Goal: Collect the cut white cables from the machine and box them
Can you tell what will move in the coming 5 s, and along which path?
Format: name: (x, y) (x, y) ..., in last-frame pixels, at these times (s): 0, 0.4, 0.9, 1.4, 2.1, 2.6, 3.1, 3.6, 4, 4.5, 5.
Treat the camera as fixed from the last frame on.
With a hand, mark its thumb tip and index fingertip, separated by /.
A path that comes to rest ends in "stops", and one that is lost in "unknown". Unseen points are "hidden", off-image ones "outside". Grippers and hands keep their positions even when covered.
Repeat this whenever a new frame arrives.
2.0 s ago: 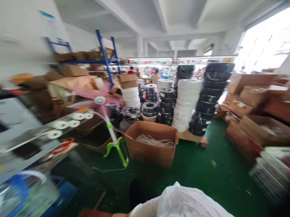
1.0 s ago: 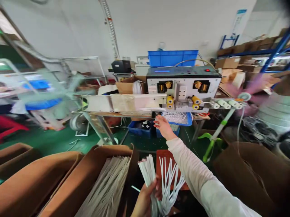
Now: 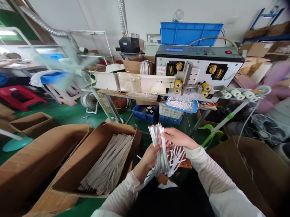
bundle of white cut cables: (162, 162) (167, 163) (168, 143) (186, 92) (188, 90) (167, 100) (140, 122) (138, 133) (140, 144) (154, 180) (153, 178)
left hand: (164, 143)/(165, 143) (170, 146)/(173, 148) (179, 127)/(177, 125) (193, 83)/(196, 83) (195, 80)/(197, 81) (175, 96)/(176, 96) (154, 115)/(151, 116) (141, 122)/(139, 126) (129, 131)/(128, 136) (97, 171)/(93, 175) (180, 157)/(179, 153)
right hand: (161, 135)/(159, 141) (167, 132)/(163, 124) (180, 128)/(175, 115) (169, 125)/(173, 115) (172, 140)/(171, 138) (178, 138)/(178, 138) (179, 140)/(178, 137) (180, 144)/(179, 141) (179, 147)/(177, 144) (183, 152)/(181, 156) (172, 147)/(173, 150)

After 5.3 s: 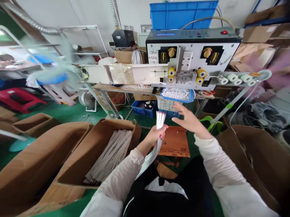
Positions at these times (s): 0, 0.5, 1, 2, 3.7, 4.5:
bundle of white cut cables: (154, 151) (163, 96) (168, 82) (141, 117) (149, 174) (157, 162)
right hand: (170, 121)/(170, 106) (146, 134)/(148, 134) (163, 132)/(164, 132) (177, 134)/(177, 130) (177, 156)/(179, 155) (158, 139)/(154, 140)

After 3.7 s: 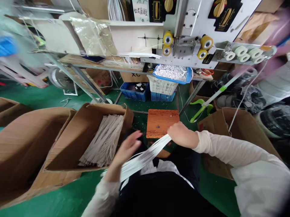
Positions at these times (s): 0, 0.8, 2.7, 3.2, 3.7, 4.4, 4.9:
bundle of white cut cables: (143, 158) (151, 149) (136, 144) (153, 153) (152, 154) (151, 153) (155, 154)
thin white tie wire: hidden hidden (147, 130) (152, 134) (145, 131) (162, 135) (161, 140)
left hand: (140, 141)/(139, 135) (163, 132)/(164, 135) (148, 132)/(145, 136) (163, 135)/(160, 145) (159, 130)/(162, 141) (162, 136)/(160, 142) (166, 149)/(163, 145)
right hand: (171, 139)/(174, 138) (152, 125)/(147, 126) (151, 130)/(155, 135) (165, 141)/(165, 146) (154, 134)/(151, 134) (159, 137)/(159, 139) (161, 139)/(161, 141)

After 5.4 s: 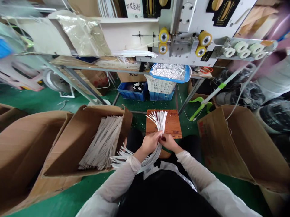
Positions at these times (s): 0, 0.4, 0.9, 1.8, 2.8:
bundle of white cut cables: (153, 157) (155, 153) (157, 153) (152, 153) (151, 152)
left hand: (159, 138)/(161, 133) (159, 139)/(159, 138) (162, 142)/(161, 142) (158, 135)/(157, 139) (157, 138)/(159, 137)

